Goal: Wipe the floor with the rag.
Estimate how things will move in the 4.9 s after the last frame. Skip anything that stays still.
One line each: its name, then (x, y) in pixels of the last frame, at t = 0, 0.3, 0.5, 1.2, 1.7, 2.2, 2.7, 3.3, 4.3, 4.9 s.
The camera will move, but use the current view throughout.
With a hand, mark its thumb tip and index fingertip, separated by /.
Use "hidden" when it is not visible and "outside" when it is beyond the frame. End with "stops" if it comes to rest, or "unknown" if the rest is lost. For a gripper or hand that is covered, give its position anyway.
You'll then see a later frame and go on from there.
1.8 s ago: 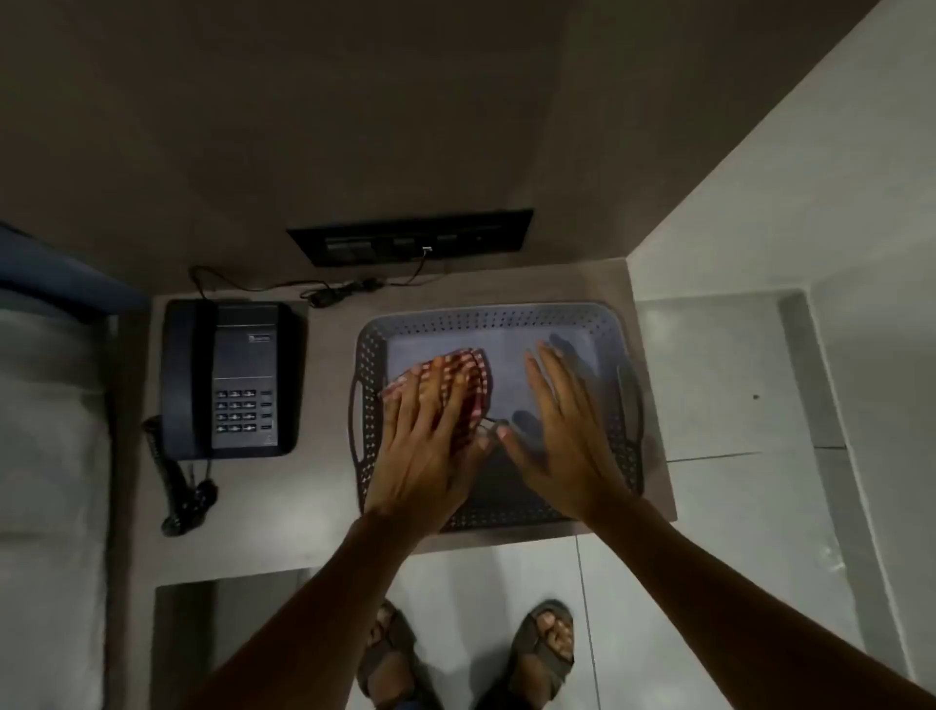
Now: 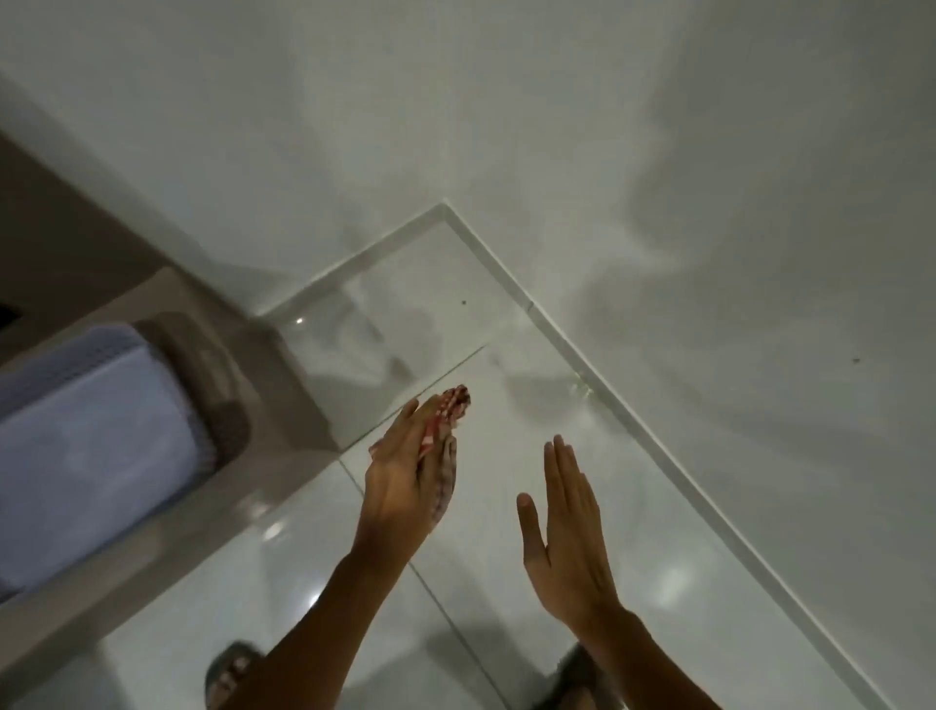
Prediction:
red and white checkered rag: hidden (541, 434) (564, 422) (568, 395) (571, 394) (577, 410) (579, 411) (572, 402) (585, 416) (581, 403)
right hand: (523, 500)/(549, 444) (593, 487)/(611, 451) (583, 473)/(600, 446) (579, 462)/(604, 440) (580, 467)/(605, 442) (586, 466)/(615, 445) (589, 467)/(620, 448) (588, 468)/(620, 448) (594, 471)/(622, 448) (597, 471)/(622, 447)

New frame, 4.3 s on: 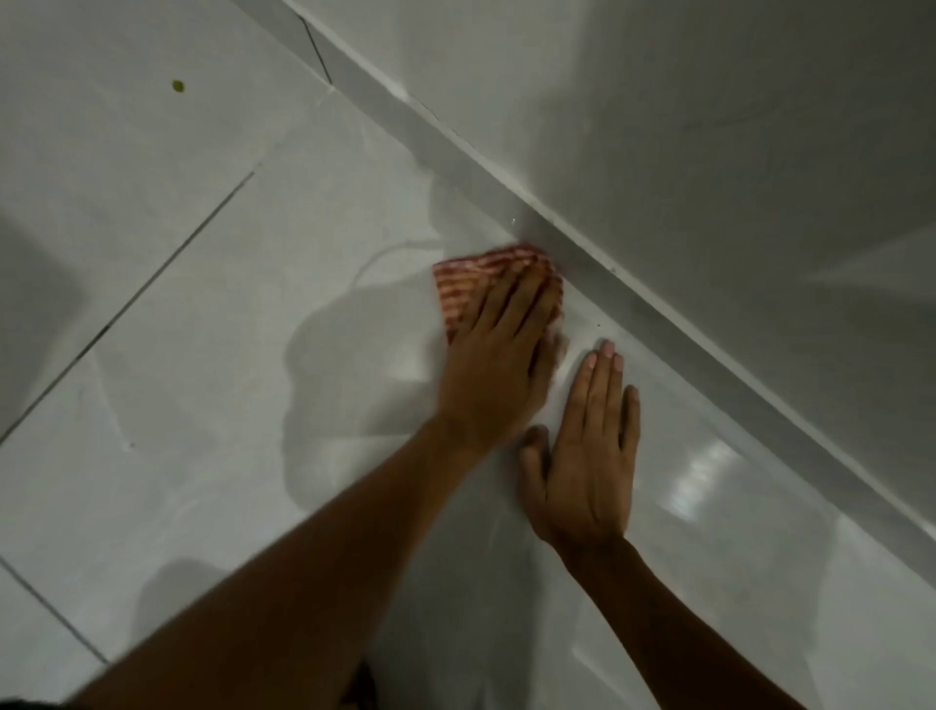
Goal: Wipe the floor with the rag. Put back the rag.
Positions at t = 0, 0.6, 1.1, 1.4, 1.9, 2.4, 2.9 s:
red and white checkered rag: (499, 297) (481, 268) (528, 361) (141, 463) hidden hidden hidden
left hand: (550, 325)/(546, 276) (537, 279)/(490, 228) (530, 362)/(541, 368) (167, 460)/(228, 544) unknown
right hand: (540, 422)/(599, 357) (547, 420)/(599, 355) (582, 544)/(642, 456) (583, 676)/(700, 395) unknown

